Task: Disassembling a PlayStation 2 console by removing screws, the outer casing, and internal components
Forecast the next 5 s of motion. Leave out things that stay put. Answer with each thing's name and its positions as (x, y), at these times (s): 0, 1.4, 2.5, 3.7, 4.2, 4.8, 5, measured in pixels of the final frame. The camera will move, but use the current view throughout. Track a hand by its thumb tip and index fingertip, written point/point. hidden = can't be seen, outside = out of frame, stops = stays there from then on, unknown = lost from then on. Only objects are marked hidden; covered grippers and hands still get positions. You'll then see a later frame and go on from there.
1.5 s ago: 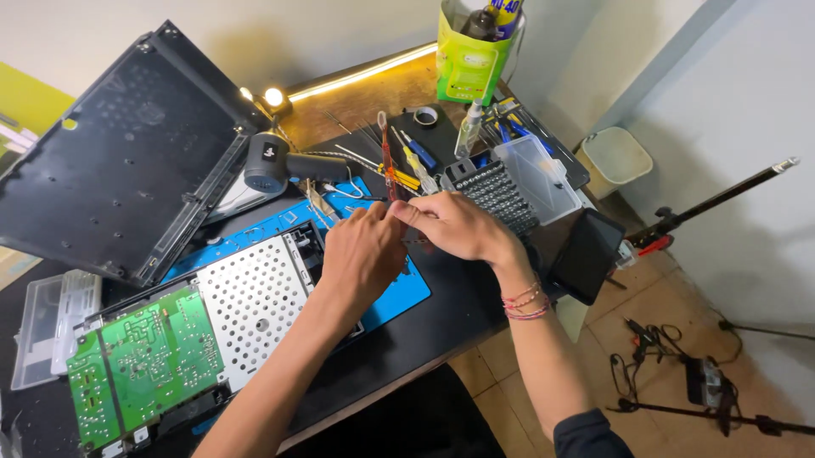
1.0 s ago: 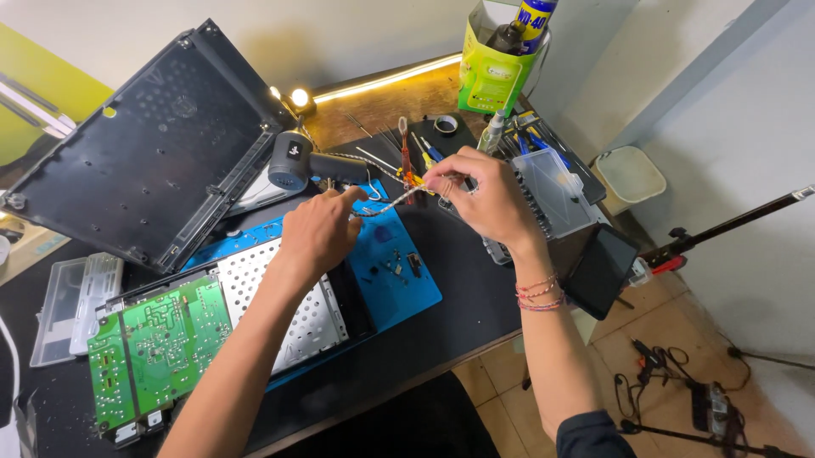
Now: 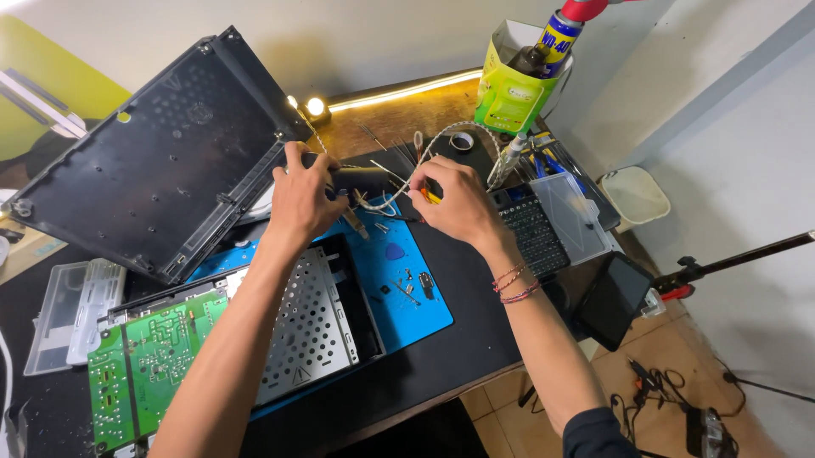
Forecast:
black handheld electric air duster: (334, 181) (334, 151) (304, 117) (333, 182) (345, 190) (341, 191) (333, 191)
braided white and black cable: (433, 142) (467, 102) (474, 147) (438, 209) (443, 217) (449, 226) (443, 230)
left hand: (341, 200)/(331, 170) (341, 146)/(333, 152) (320, 132)/(290, 116) (350, 197)/(317, 177) (359, 204)/(327, 183) (356, 205)/(325, 183) (349, 203)/(309, 182)
right hand: (414, 191)/(414, 192) (451, 159)/(446, 155) (375, 210)/(377, 201) (412, 260)/(405, 252) (418, 289)/(409, 275) (401, 236)/(389, 222) (393, 255)/(378, 249)

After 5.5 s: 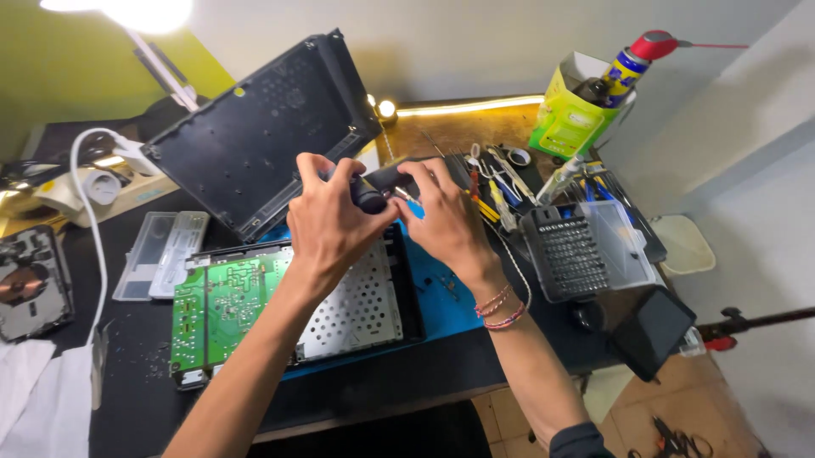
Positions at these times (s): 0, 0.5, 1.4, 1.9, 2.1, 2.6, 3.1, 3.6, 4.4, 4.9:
black handheld electric air duster: (378, 188) (334, 160) (302, 181) (248, 165) (258, 169) (245, 185) (253, 177) (258, 176) (330, 137) (315, 147)
braided white and black cable: (514, 265) (439, 256) (375, 265) (329, 264) (347, 248) (333, 254) (331, 256) (338, 257) (379, 238) (375, 241)
left hand: (389, 204)/(359, 175) (355, 180)/(320, 147) (161, 172)/(142, 157) (191, 197)/(166, 175) (188, 197)/(169, 167) (187, 202)/(183, 187) (191, 202)/(174, 206) (189, 206)/(177, 206) (192, 203)/(184, 184) (195, 200)/(185, 181)
right hand: (396, 202)/(400, 169) (351, 202)/(336, 140) (317, 207)/(301, 174) (273, 193)/(245, 167) (287, 187)/(260, 168) (259, 186)/(251, 165) (267, 184)/(265, 162) (269, 183)/(268, 162) (338, 141)/(337, 126) (323, 149)/(322, 137)

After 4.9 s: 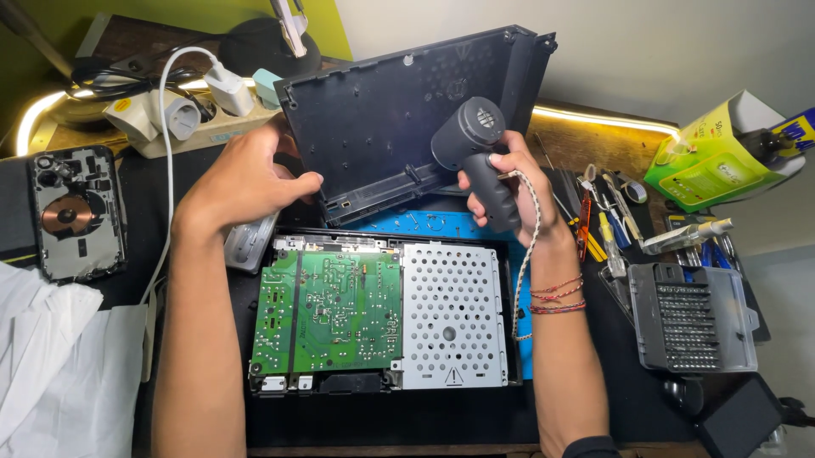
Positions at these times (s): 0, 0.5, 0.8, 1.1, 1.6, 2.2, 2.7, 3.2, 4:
black handheld electric air duster: (474, 148) (470, 145) (459, 147) (437, 158) (429, 166) (418, 171) (433, 159) (400, 163) (389, 167)
braided white and black cable: (521, 280) (518, 277) (521, 281) (509, 281) (503, 286) (515, 277) (525, 276) (485, 294) (478, 313)
black plastic console cover: (410, 123) (409, 121) (409, 119) (409, 117) (411, 116) (418, 112) (420, 111) (423, 106) (427, 102)
left hand: (321, 181)/(304, 149) (321, 182)/(306, 151) (323, 182)/(304, 154) (323, 181)/(305, 151) (327, 180)/(309, 149) (344, 180)/(327, 151) (346, 182)/(327, 153) (346, 185)/(330, 151) (357, 186)/(341, 152)
right hand: (491, 156)/(480, 135) (487, 156)/(476, 136) (480, 159)/(465, 136) (456, 172)/(443, 142) (448, 176)/(438, 145) (444, 170)/(417, 154) (462, 164)/(430, 139) (429, 185)/(407, 142) (421, 185)/(400, 142)

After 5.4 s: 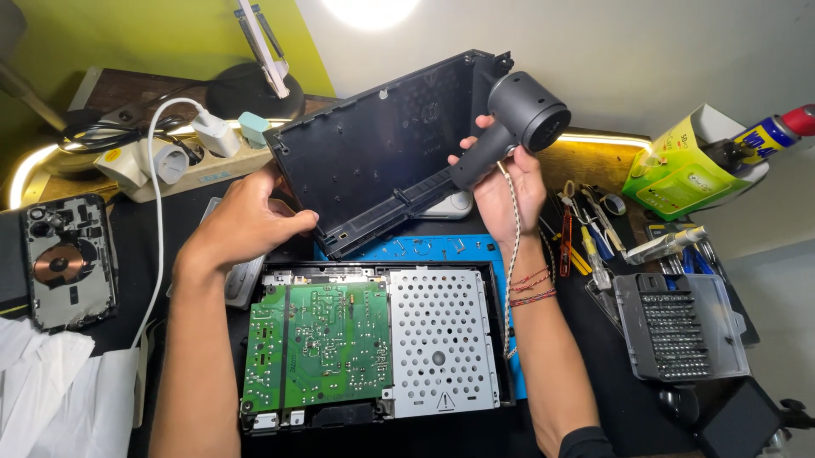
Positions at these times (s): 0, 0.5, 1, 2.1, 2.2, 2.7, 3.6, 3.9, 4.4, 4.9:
black handheld electric air duster: (516, 122) (521, 117) (540, 116) (479, 151) (478, 151) (456, 160) (456, 165) (456, 177) (463, 191) (440, 213)
braided white and black cable: (511, 274) (518, 272) (534, 268) (500, 284) (499, 284) (500, 285) (499, 284) (514, 286) (530, 301) (528, 317)
black plastic console cover: (382, 153) (383, 152) (384, 149) (380, 146) (380, 146) (386, 152) (390, 155) (391, 156) (384, 148) (368, 143)
left hand: (320, 218)/(305, 185) (317, 217)/(305, 186) (319, 217)/(305, 186) (314, 216)/(301, 189) (315, 215)/(300, 190) (319, 216)/(303, 187) (323, 215)/(301, 193) (321, 215)/(302, 192) (313, 209)/(295, 190) (304, 205)/(291, 188)
right hand: (517, 146)/(494, 118) (524, 140)/(510, 112) (553, 139)/(546, 118) (493, 158)/(491, 137) (493, 158)/(490, 137) (479, 158)/(465, 148) (477, 164)/(461, 150) (480, 173)/(459, 154) (489, 188)/(460, 171) (468, 213)/(434, 188)

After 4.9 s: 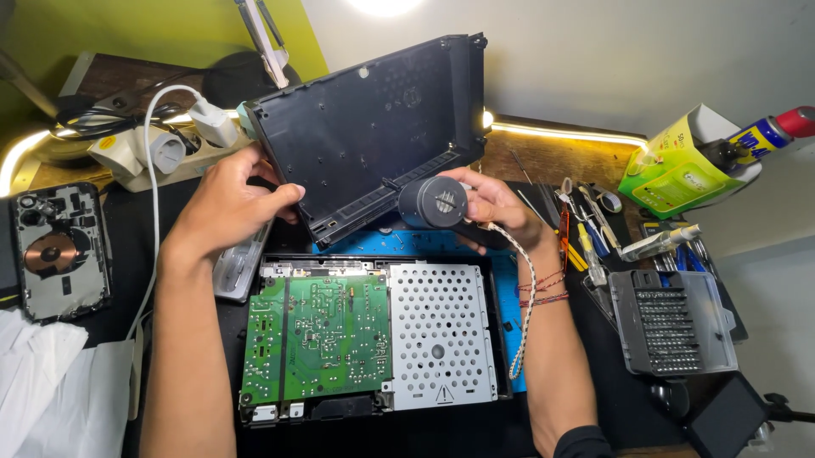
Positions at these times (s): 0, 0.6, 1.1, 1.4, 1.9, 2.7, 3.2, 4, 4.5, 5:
black handheld electric air duster: (442, 207) (437, 204) (461, 192) (457, 196) (460, 205) (420, 255) (435, 247) (520, 147) (514, 133) (518, 141)
braided white and black cable: (528, 312) (528, 311) (547, 311) (542, 312) (546, 317) (517, 335) (531, 337) (553, 274) (527, 269) (525, 269)
right hand: (471, 208)/(436, 182) (467, 206)/(434, 178) (491, 198)/(459, 180) (486, 202)/(460, 191) (494, 215)/(453, 182) (448, 222)/(414, 199) (474, 259)/(422, 205) (540, 157)/(519, 155) (528, 148)/(521, 137) (531, 154)/(527, 138)

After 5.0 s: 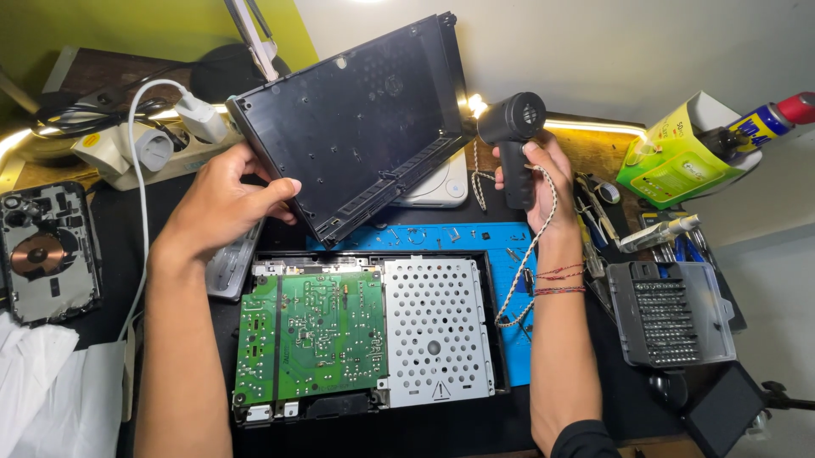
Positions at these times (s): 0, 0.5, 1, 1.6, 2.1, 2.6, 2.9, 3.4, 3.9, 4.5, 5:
black handheld electric air duster: (513, 134) (527, 132) (535, 159) (519, 169) (530, 175) (546, 183) stops
braided white and black cable: (522, 265) (520, 268) (500, 275) (490, 280) stops
black plastic console cover: (354, 123) (355, 125) (358, 125) (360, 133) (367, 119) (355, 89) (350, 106) (359, 136) (356, 116) (361, 132) (361, 132)
left hand: (303, 187)/(288, 179) (304, 188)/(288, 179) (302, 188)/(287, 178) (289, 180)/(286, 175) (263, 176)/(263, 179) (227, 119)/(214, 91) (236, 133)/(214, 102) (258, 148)/(240, 118) (262, 158)/(226, 92) (267, 144)/(241, 111) (275, 166)/(260, 121)
right hand: (527, 145)/(524, 129) (540, 143)/(547, 127) (550, 172)/(567, 152) (517, 169)/(534, 141) (496, 150)/(500, 118) (474, 151)/(484, 121) (461, 158)/(469, 136) (462, 162)/(466, 160) (464, 161)/(466, 148) (463, 177)/(467, 174) (469, 176)/(468, 172)

